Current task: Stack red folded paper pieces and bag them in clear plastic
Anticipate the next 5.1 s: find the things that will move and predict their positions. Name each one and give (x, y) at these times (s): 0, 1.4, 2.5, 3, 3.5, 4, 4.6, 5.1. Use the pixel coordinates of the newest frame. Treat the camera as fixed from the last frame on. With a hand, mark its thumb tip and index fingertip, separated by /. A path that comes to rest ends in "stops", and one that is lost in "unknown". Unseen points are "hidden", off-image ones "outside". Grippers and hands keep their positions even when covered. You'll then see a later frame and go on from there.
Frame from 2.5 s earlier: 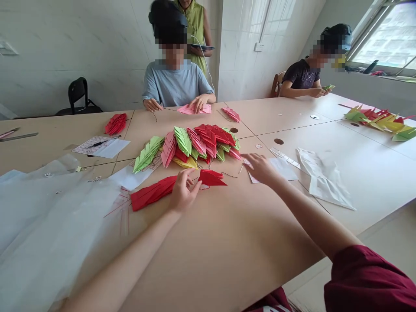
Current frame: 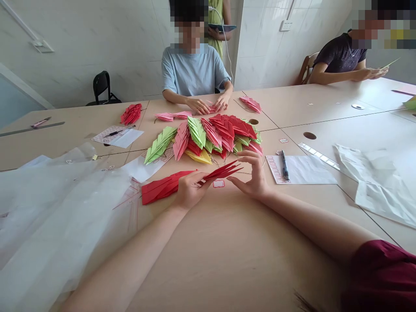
small red folded paper piece: (221, 172) (219, 178) (219, 170) (224, 170) (229, 162) stops
long stack of red folded paper: (166, 186) (166, 186) (166, 186) (187, 183) (195, 171) (191, 180) stops
left hand: (216, 180)/(214, 177) (223, 189)/(218, 190) (214, 176)/(211, 177) (217, 185)/(212, 167) (203, 178)/(197, 165) (205, 172)/(205, 171) stops
right hand: (229, 178)/(238, 161) (229, 172)/(227, 174) (255, 152)/(248, 154) (228, 172)/(226, 171) (235, 161)/(237, 166) (238, 159)/(250, 167) stops

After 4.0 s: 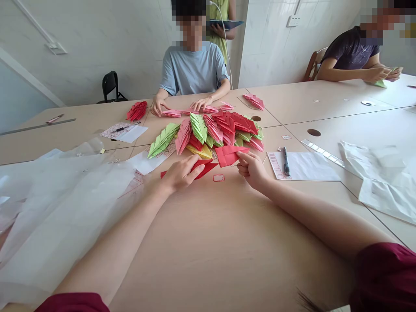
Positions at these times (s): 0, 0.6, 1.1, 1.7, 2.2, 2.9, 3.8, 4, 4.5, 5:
small red folded paper piece: (229, 155) (228, 156) (229, 155) (225, 157) (221, 157) (218, 157) (221, 166) hidden hidden hidden
long stack of red folded paper: (190, 172) (188, 172) (188, 172) (186, 171) (185, 165) (183, 164) (191, 176) (189, 171) stops
left hand: (204, 165)/(205, 164) (206, 165)/(201, 166) (206, 167)/(202, 166) (204, 164)/(200, 163) (198, 161)/(198, 154) (199, 164)/(195, 153) (220, 179)/(212, 158) (215, 174)/(206, 156) (210, 175)/(204, 157) (207, 178)/(206, 161)
right hand: (237, 152)/(249, 161) (236, 152)/(249, 162) (237, 151)/(249, 161) (234, 154)/(243, 164) (232, 158)/(231, 153) (231, 161)/(227, 160) (225, 169)/(223, 157) (221, 170)/(218, 170) (221, 172)/(222, 175) (240, 150)/(241, 154)

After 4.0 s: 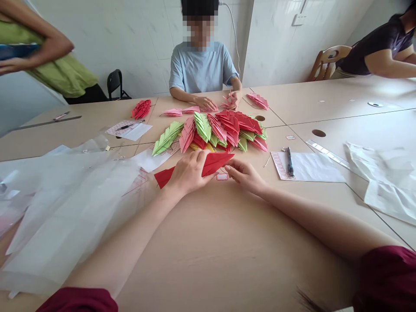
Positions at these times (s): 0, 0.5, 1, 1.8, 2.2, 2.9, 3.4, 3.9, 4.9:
long stack of red folded paper: (195, 168) (194, 167) (196, 169) (194, 167) (189, 161) (202, 171) (208, 155) (199, 157) (192, 158)
left hand: (219, 172)/(210, 154) (214, 173)/(209, 155) (211, 176)/(210, 159) (207, 168)/(206, 162) (202, 146)/(187, 145) (190, 143)/(202, 138) (211, 155)/(215, 147) (194, 146)/(203, 144) (181, 143)/(192, 142)
right hand: (225, 168)/(222, 168) (225, 170)/(226, 174) (245, 149)/(245, 153) (246, 149)/(248, 154) (227, 174)/(226, 178) (216, 196)/(231, 199) (222, 176)/(224, 183) (219, 196)/(218, 204) (218, 198)/(219, 208)

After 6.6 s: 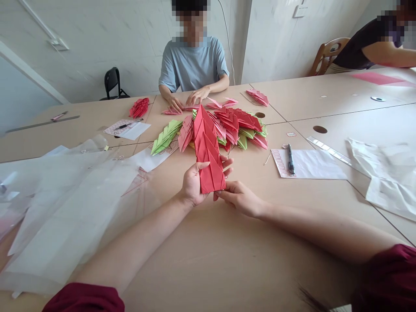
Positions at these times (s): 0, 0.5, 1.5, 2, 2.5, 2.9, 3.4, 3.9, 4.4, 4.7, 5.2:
long stack of red folded paper: (208, 152) (212, 146) (223, 159) (230, 162) (224, 161) (232, 172) (234, 175) (233, 171) (238, 172) (235, 168) (233, 172)
right hand: (216, 192)/(216, 202) (218, 198)/(217, 206) (225, 187)/(222, 190) (229, 177)/(232, 177) (246, 155)/(255, 138) (247, 146)/(234, 140) (242, 153)/(233, 150) (235, 166)/(221, 160) (235, 169)/(223, 158) (229, 167)/(221, 158) (230, 161)/(223, 162)

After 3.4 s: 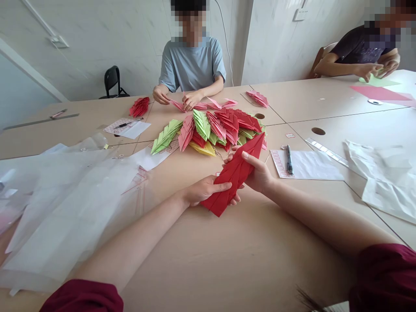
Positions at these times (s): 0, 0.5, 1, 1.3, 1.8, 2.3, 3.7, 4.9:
long stack of red folded paper: (233, 174) (232, 171) (237, 171) (234, 167) (232, 172) (211, 183) (206, 185) hidden
left hand: (233, 184)/(241, 188) (234, 182)/(241, 189) (241, 185)/(244, 188) (238, 179)/(241, 186) (235, 177)/(238, 183) (208, 177)/(205, 159) unknown
right hand: (242, 153)/(232, 150) (235, 165)/(221, 160) (235, 169)/(223, 157) (228, 166)/(221, 157) (230, 161)/(222, 162) (232, 164)/(229, 151) (223, 190)/(213, 179) unknown

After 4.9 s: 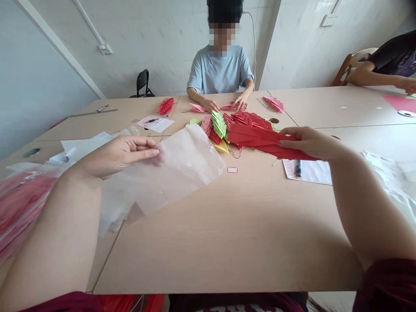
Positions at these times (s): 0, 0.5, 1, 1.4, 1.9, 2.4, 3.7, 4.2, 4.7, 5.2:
long stack of red folded paper: hidden (255, 167) (242, 180) (230, 181) (218, 187) (217, 185) (212, 185) stops
clear plastic bag: (170, 172) (179, 174) (203, 186) (210, 179) (217, 173) (219, 175) stops
left hand: (160, 152)/(161, 155) (178, 156)/(180, 160) (210, 166)/(210, 169) (216, 159)/(213, 161) (225, 153)/(222, 154) (223, 154)/(226, 146) (216, 186)/(217, 170) (208, 179)/(203, 164) (185, 170)/(170, 156) (171, 186)/(169, 175)

